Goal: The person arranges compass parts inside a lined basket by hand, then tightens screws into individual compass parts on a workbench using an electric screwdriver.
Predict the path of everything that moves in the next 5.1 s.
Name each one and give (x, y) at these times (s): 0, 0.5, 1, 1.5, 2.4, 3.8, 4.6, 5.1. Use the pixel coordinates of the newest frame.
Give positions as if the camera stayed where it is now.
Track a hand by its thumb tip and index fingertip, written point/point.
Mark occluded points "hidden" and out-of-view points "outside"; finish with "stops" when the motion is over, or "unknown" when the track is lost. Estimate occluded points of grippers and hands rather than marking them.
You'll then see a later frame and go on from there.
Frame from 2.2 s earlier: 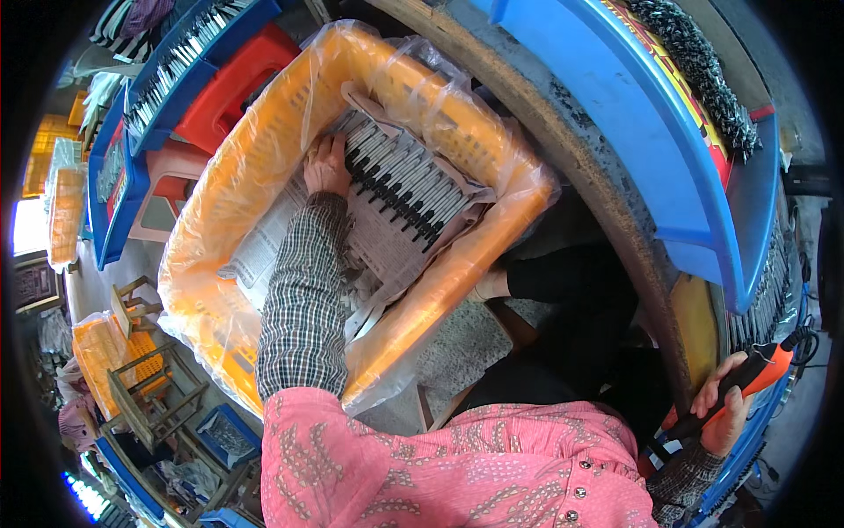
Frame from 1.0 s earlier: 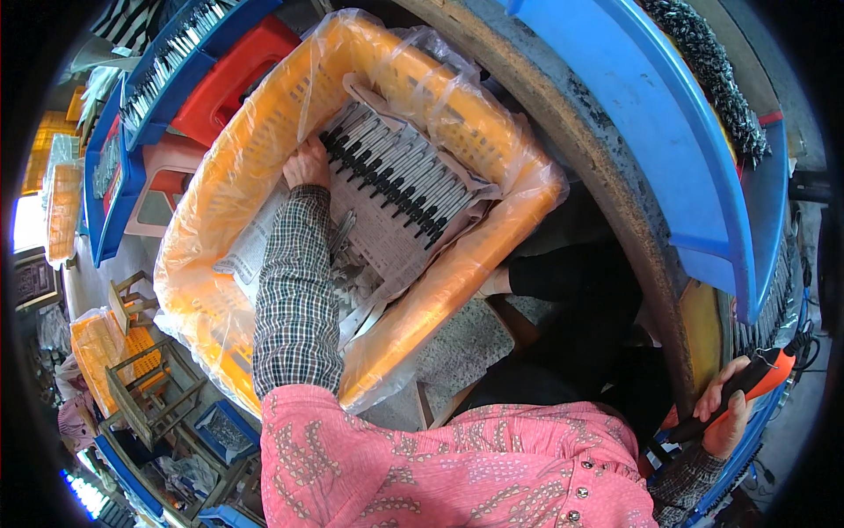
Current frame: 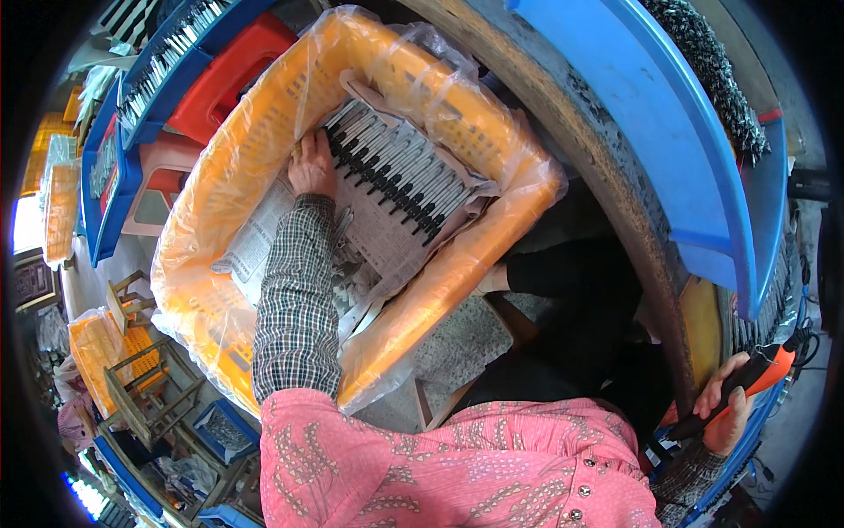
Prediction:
left hand: (321, 146)/(320, 129) (332, 143)/(329, 128) (368, 140)/(344, 118) (380, 143)/(342, 117) (371, 155)/(330, 132) (387, 167)/(356, 135) (320, 235)/(312, 220) (332, 243)/(325, 233)

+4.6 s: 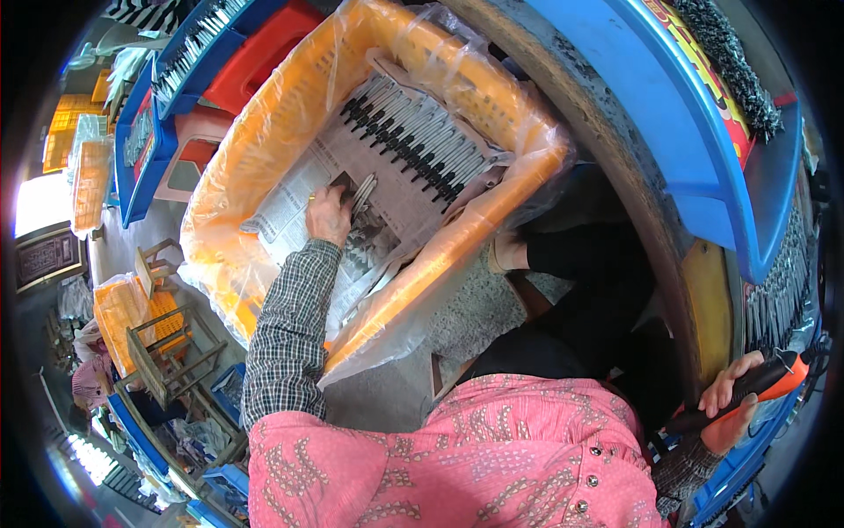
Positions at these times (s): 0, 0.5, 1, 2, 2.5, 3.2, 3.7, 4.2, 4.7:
silver compass with black head: (367, 193) (367, 193) (367, 193) hidden hidden (367, 213) (388, 211) (394, 210) (414, 215)
left hand: (347, 200)/(341, 186) (359, 209)/(352, 198) (353, 203)/(345, 197) (359, 216)/(349, 201) (355, 204)/(345, 192) (357, 210)/(348, 202) (384, 215)/(382, 196) (389, 212)/(397, 200) (407, 228)/(410, 216)

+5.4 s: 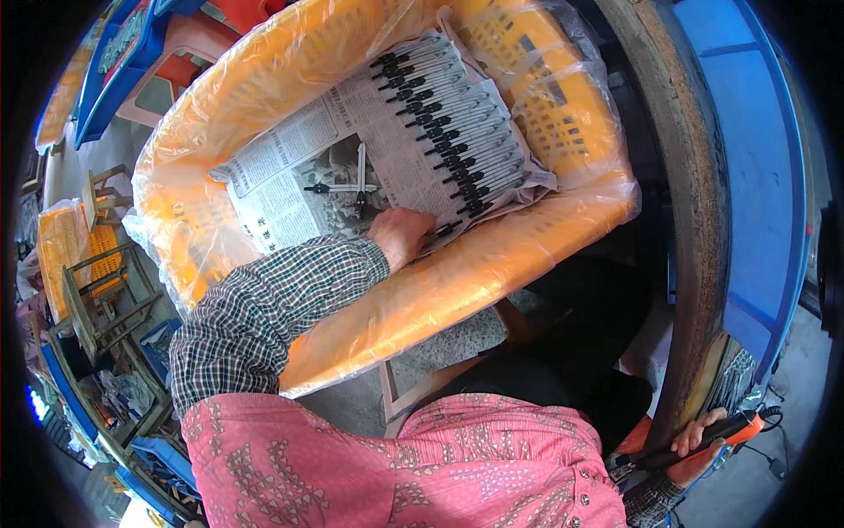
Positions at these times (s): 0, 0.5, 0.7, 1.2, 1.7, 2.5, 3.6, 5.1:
silver compass with black head: (361, 177) (361, 177) (361, 177) (361, 177) (361, 177) (361, 177) (409, 197) (420, 230)
left hand: (424, 238)/(425, 231) (421, 240)/(428, 230) (422, 237)/(429, 228) (416, 223)/(417, 217) (414, 231)/(415, 224) (341, 165)/(347, 157) (390, 204)/(394, 194) (404, 233)/(415, 218)

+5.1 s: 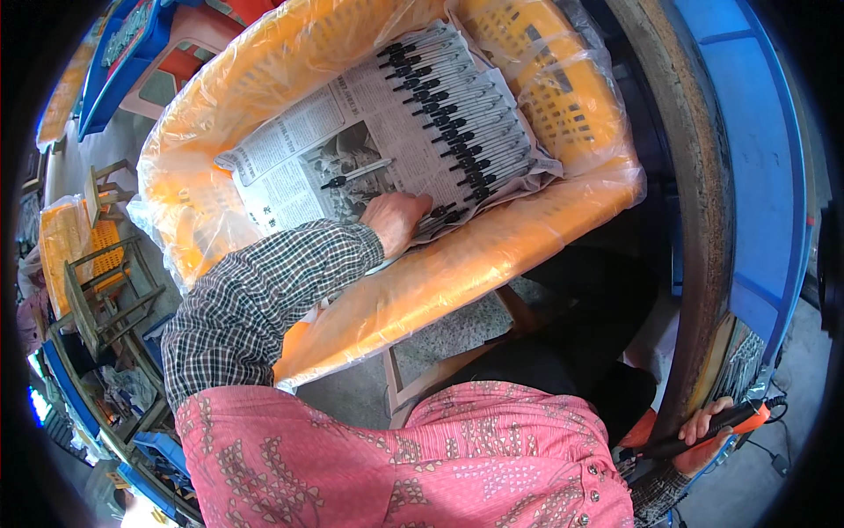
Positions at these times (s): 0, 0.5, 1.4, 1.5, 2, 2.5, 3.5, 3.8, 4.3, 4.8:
silver compass with black head: (359, 173) (359, 173) (359, 173) (359, 173) (359, 173) (359, 173) (373, 166) (395, 169) (395, 177) (398, 180)
left hand: (411, 221)/(422, 207) (414, 222)/(419, 210) (418, 227)/(419, 212) (418, 225)/(419, 210) (416, 224)/(420, 212) (419, 226)/(417, 212) (345, 164)/(348, 162) (369, 186)/(367, 175) (386, 177)/(394, 170) (381, 177)/(385, 171)

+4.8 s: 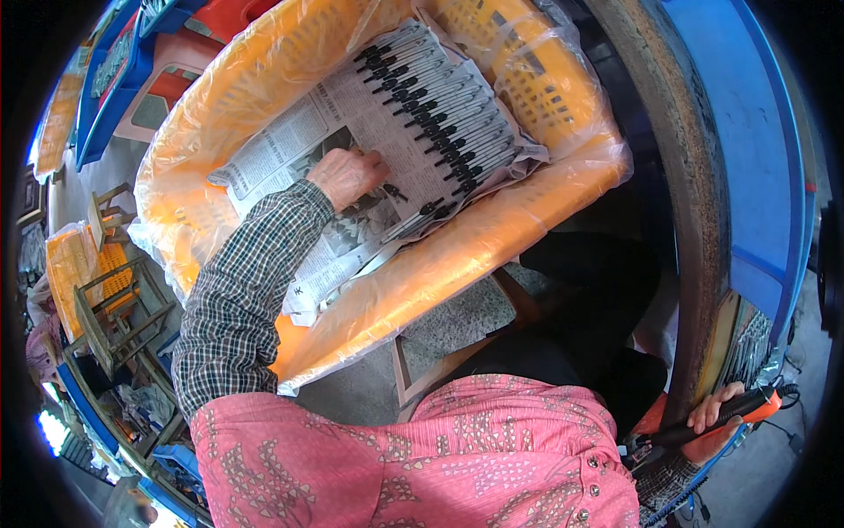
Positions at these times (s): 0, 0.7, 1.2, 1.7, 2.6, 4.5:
silver compass with black head: (378, 181) (401, 188) (408, 189) (418, 202) stops
left hand: (368, 179)/(372, 173) (394, 196)/(395, 194) (399, 203)/(397, 193) (405, 207)/(409, 199) (406, 207)/(416, 196) (431, 216)/(418, 189)

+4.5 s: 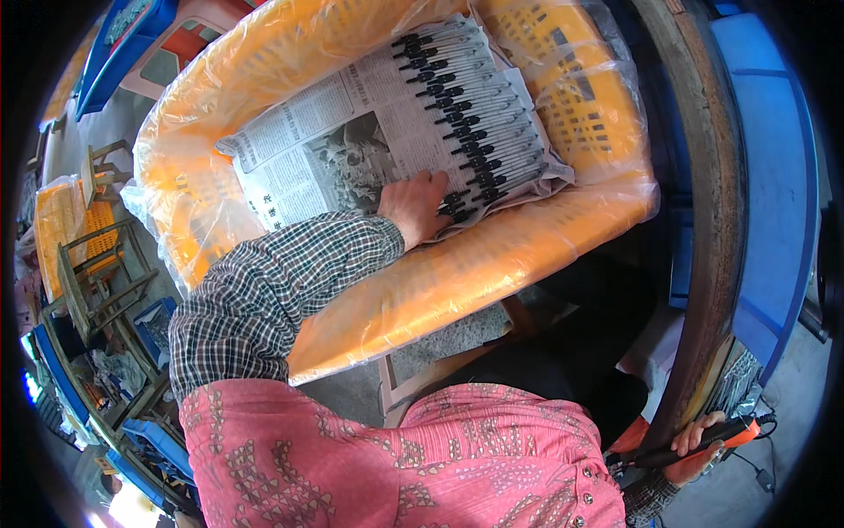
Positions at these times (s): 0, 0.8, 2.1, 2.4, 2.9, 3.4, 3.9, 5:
left hand: (446, 217)/(437, 188) (437, 215)/(435, 189) (400, 208)/(403, 196) (420, 215)/(417, 193) (416, 216)/(409, 195) (408, 219)/(404, 197) (422, 216)/(421, 198) (446, 188)/(451, 172)
right hand: (721, 441)/(711, 424) (717, 444)/(708, 424) (714, 442)/(707, 421) (715, 443)/(707, 422) (715, 443)/(708, 423) (714, 444)/(708, 424) (714, 446)/(708, 424) (691, 440)/(697, 422)

